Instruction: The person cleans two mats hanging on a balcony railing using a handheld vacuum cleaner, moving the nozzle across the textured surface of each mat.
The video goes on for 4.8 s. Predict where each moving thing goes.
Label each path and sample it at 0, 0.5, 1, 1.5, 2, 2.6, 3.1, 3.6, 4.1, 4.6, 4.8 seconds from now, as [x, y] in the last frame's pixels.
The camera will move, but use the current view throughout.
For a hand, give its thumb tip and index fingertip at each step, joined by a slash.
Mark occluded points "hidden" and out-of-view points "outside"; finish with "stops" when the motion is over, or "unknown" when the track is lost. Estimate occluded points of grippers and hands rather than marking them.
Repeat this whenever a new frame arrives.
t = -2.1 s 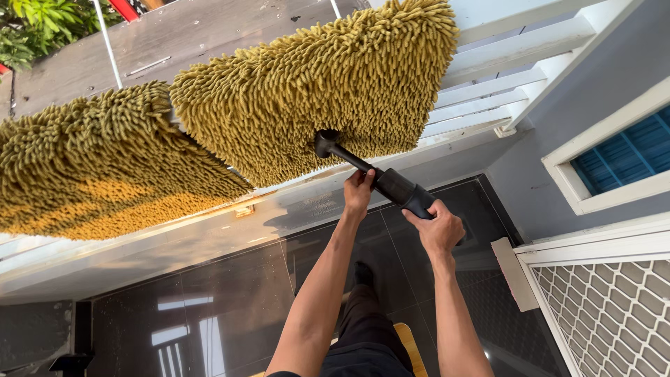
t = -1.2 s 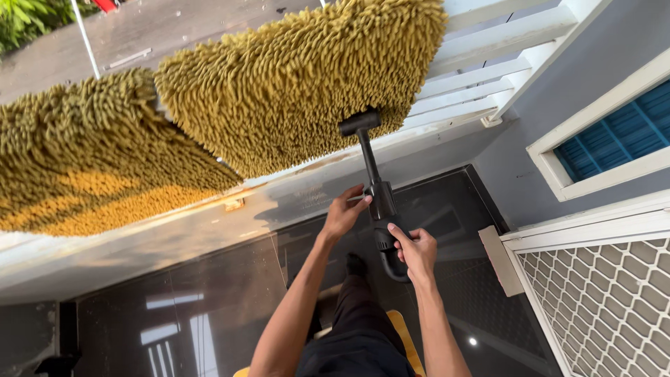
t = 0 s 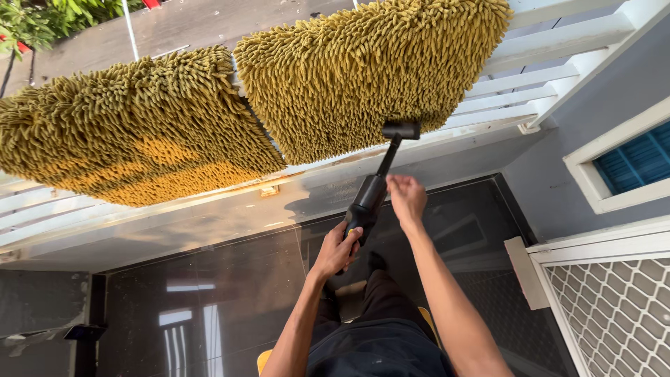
black handheld vacuum cleaner: [372, 192] [371, 180] [385, 160] [370, 152] [331, 174] [382, 169] [365, 166] [332, 183] [351, 185] [351, 172] [336, 179]
left hand: [360, 230]/[354, 238] [360, 225]/[344, 226] [375, 202]/[357, 198] [366, 194]/[349, 191] [333, 219]/[316, 220] [380, 205]/[362, 200] [365, 203]/[349, 201] [333, 222]/[317, 226] [347, 223]/[332, 217] [349, 205]/[334, 199] [330, 216]/[321, 204]
right hand: [387, 176]/[393, 181] [389, 152]/[386, 156] [409, 138]/[402, 135] [388, 133]/[378, 138] [341, 156]/[335, 163] [384, 154]/[403, 140] [366, 152]/[372, 142] [330, 172]/[344, 155] [356, 172]/[377, 156] [357, 156]/[366, 146] [341, 162]/[349, 153]

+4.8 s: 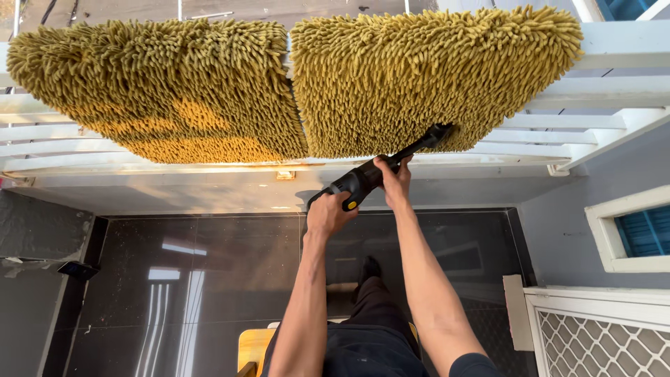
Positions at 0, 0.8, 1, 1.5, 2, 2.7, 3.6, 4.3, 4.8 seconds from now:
black handheld vacuum cleaner: [370, 175] [388, 180] [391, 168] [351, 171] [333, 181] [417, 174] [343, 183] [399, 180] [350, 188]
left hand: [355, 209]/[349, 196] [363, 216]/[362, 196] [370, 204]/[368, 184] [329, 208]/[326, 190] [313, 220]/[309, 202] [409, 207]/[395, 197] [331, 220]/[324, 208] [393, 213]/[380, 202] [344, 224]/[332, 215]
right hand: [377, 160]/[387, 153] [398, 168]/[413, 160] [401, 156]/[415, 148] [356, 157]/[367, 150] [340, 170]/[357, 159] [425, 161]/[440, 151] [348, 172]/[372, 158] [406, 168]/[432, 160] [354, 174]/[382, 161]

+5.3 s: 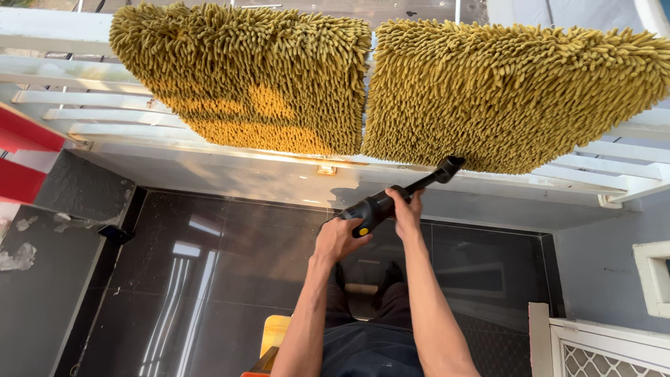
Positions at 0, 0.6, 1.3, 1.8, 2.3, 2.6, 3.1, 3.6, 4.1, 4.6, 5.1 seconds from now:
black handheld vacuum cleaner: [385, 202] [368, 192] [390, 177] [372, 194] [384, 172] [372, 179] [384, 187] [413, 181] [423, 194] [413, 202] [425, 193]
left hand: [369, 236]/[361, 220] [360, 230]/[349, 218] [364, 227]/[353, 218] [352, 238]/[338, 239] [359, 213]/[344, 215] [350, 216]/[339, 223] [354, 227]/[339, 239] [396, 236]/[382, 229] [408, 193]/[389, 177] [413, 171]/[419, 172] [416, 167]/[406, 169]
right hand: [389, 189]/[405, 179] [372, 178]/[388, 165] [382, 165]/[442, 145] [358, 188]/[408, 165] [373, 158]/[437, 140] [359, 172]/[415, 152] [370, 186]/[425, 166] [384, 214]/[388, 233] [401, 237]/[406, 248] [423, 243]/[431, 248] [432, 232]/[448, 241]

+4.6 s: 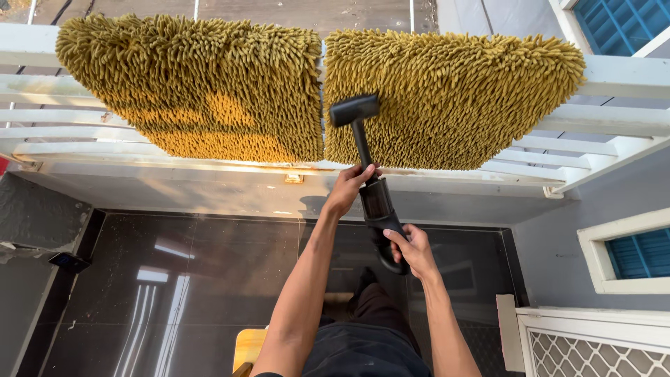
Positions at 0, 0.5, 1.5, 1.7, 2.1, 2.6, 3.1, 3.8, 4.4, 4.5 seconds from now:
black handheld vacuum cleaner: [375, 195] [386, 186] [401, 179] [414, 180] [397, 189] [400, 185] [414, 197] [409, 191] [398, 194] [393, 187]
left hand: [372, 166]/[379, 167] [377, 164]/[369, 167] [380, 166]/[385, 169] [395, 166]/[400, 172] [375, 179]/[381, 182] [381, 175]/[371, 159] [397, 186]/[389, 181] [399, 180]/[389, 179] [383, 180]/[379, 189] [376, 172]/[365, 171]
right hand: [386, 231]/[394, 237] [395, 222]/[410, 229] [418, 203]/[440, 211] [429, 203]/[451, 211] [414, 211]/[437, 216] [412, 207]/[432, 216] [426, 219]/[446, 230] [414, 212]/[433, 217] [415, 217]/[437, 226] [408, 209]/[429, 218]

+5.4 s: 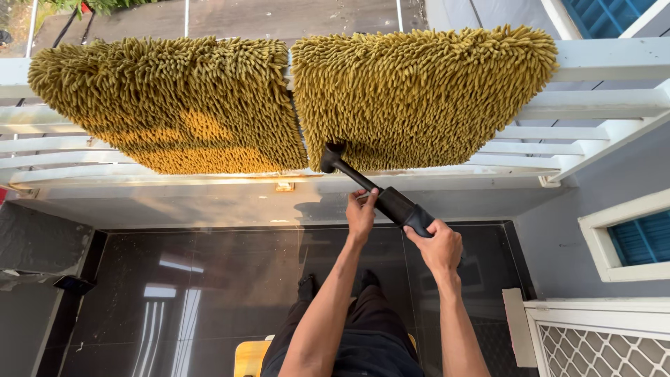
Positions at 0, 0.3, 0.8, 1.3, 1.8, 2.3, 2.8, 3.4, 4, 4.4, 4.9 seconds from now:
black handheld vacuum cleaner: [392, 203] [379, 186] [396, 208] [377, 196] [391, 186] [412, 203] [379, 189] [415, 203] [382, 191] [421, 199] [388, 209]
left hand: [374, 190]/[366, 193] [363, 168]/[364, 170] [386, 190]/[381, 193] [359, 185]/[347, 186] [368, 180]/[365, 169] [396, 193]/[391, 187] [371, 184]/[356, 173] [404, 190]/[391, 183] [378, 192]/[361, 182] [423, 201]/[401, 187] [392, 208]/[372, 193]
right hand: [408, 226]/[430, 238] [393, 215]/[414, 226] [405, 231]/[424, 244] [391, 216]/[409, 216] [400, 206]/[417, 210] [423, 224]/[441, 234] [387, 210]/[404, 214] [423, 227]/[439, 238] [393, 212]/[410, 217] [429, 220]/[446, 229] [397, 231]/[415, 242]

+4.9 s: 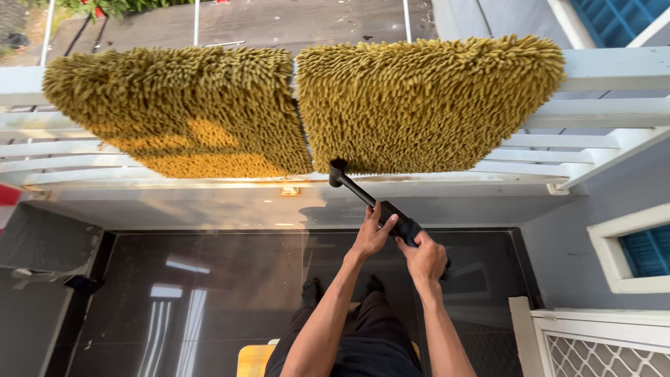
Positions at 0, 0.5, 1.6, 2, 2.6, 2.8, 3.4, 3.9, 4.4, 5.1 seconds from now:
black handheld vacuum cleaner: [390, 217] [396, 205] [393, 201] [435, 207] [380, 200] [391, 198] [434, 211] [388, 198] [423, 204] [402, 228]
left hand: [394, 217]/[374, 201] [390, 204]/[379, 192] [393, 201]/[373, 188] [438, 208]/[416, 194] [377, 200]/[361, 186] [390, 194]/[371, 181] [425, 201]/[417, 190] [375, 207]/[369, 180] [406, 212]/[408, 183] [391, 199]/[386, 191]
right hand: [399, 240]/[417, 251] [404, 226]/[421, 236] [403, 222]/[422, 232] [443, 230]/[459, 246] [393, 225]/[413, 234] [399, 220]/[417, 230] [446, 234]/[463, 248] [402, 219]/[423, 227] [430, 225]/[448, 239] [422, 254]/[437, 270]

